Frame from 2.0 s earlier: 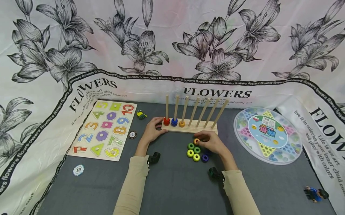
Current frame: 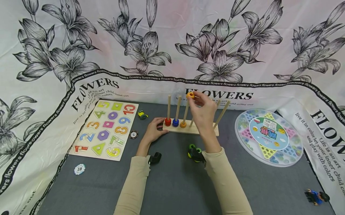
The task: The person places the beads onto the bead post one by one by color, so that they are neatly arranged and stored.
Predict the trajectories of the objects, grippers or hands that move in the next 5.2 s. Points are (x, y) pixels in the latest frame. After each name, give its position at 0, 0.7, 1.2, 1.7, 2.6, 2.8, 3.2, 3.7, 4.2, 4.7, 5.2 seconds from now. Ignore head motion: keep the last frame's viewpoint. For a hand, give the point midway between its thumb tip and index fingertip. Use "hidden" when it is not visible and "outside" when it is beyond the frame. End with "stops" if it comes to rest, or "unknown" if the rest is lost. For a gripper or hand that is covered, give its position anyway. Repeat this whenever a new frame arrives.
orange wooden bead: (190, 95) (191, 95) (190, 96) (188, 99) (184, 120) stops
purple wooden bead: (210, 153) (210, 153) (210, 153) (210, 153) (210, 153) (210, 153) (210, 153) (210, 153) (209, 153) (209, 146) (208, 122)
right hand: (193, 95) (194, 95) (193, 95) (191, 99) (186, 121) (186, 122) (188, 124) (206, 133) (211, 151) (210, 146) (209, 122)

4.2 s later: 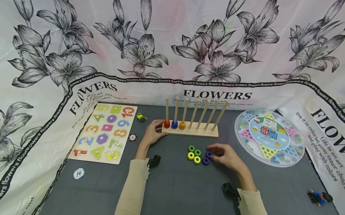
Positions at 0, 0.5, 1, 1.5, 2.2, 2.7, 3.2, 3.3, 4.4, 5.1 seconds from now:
purple wooden bead: (209, 155) (208, 147) (206, 123) (204, 111) (200, 99) (198, 97) (198, 98) (198, 98) (193, 115) (191, 124)
right hand: (210, 152) (210, 147) (208, 123) (207, 111) (202, 99) (200, 97) (200, 97) (200, 98) (196, 114) (194, 125)

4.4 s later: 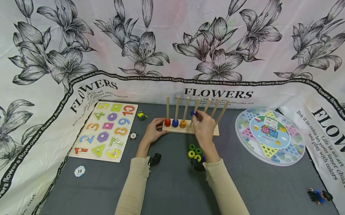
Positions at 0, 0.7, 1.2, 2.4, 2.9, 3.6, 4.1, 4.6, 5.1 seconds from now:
purple wooden bead: (194, 113) (191, 123) stops
purple wooden bead: (206, 160) (206, 160) (206, 160) (206, 160) (207, 160) (207, 157) (210, 137) (207, 117) (204, 98)
right hand: (197, 113) (195, 124) (196, 127) (200, 151) (205, 153) (208, 156) (211, 136) (210, 117) (206, 98)

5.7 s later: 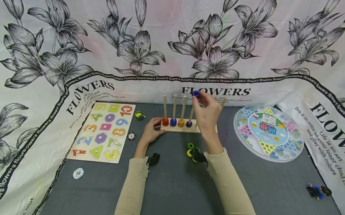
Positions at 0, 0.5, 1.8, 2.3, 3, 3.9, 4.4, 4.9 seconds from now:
purple wooden bead: (196, 94) (196, 93) (192, 114) (190, 119) stops
green wooden bead: (190, 146) (190, 146) (190, 146) (190, 146) (190, 146) (191, 146) (191, 141) (203, 123)
right hand: (199, 94) (199, 93) (193, 113) (192, 119) (195, 127) (192, 144) (192, 140) (205, 123)

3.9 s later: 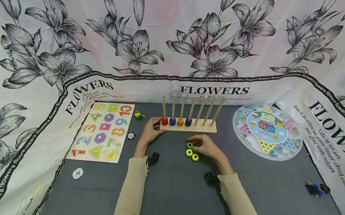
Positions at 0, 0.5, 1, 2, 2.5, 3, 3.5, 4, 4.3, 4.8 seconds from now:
green wooden bead: (190, 145) (190, 141) (202, 122) (210, 96) (205, 97) (201, 109) (197, 120) (196, 122) stops
right hand: (191, 144) (191, 139) (204, 122) (213, 96) (207, 96) (203, 108) (199, 119) (198, 121) (198, 122) (200, 125)

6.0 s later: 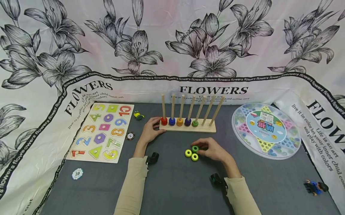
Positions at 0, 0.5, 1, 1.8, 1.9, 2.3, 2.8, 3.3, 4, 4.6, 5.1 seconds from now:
green wooden bead: (195, 149) (199, 129) (208, 103) (206, 95) (205, 95) (204, 97) (200, 110) (196, 119) stops
right hand: (196, 148) (202, 129) (212, 104) (209, 95) (209, 95) (206, 98) (202, 109) (200, 117) (200, 122) (198, 131) (196, 157)

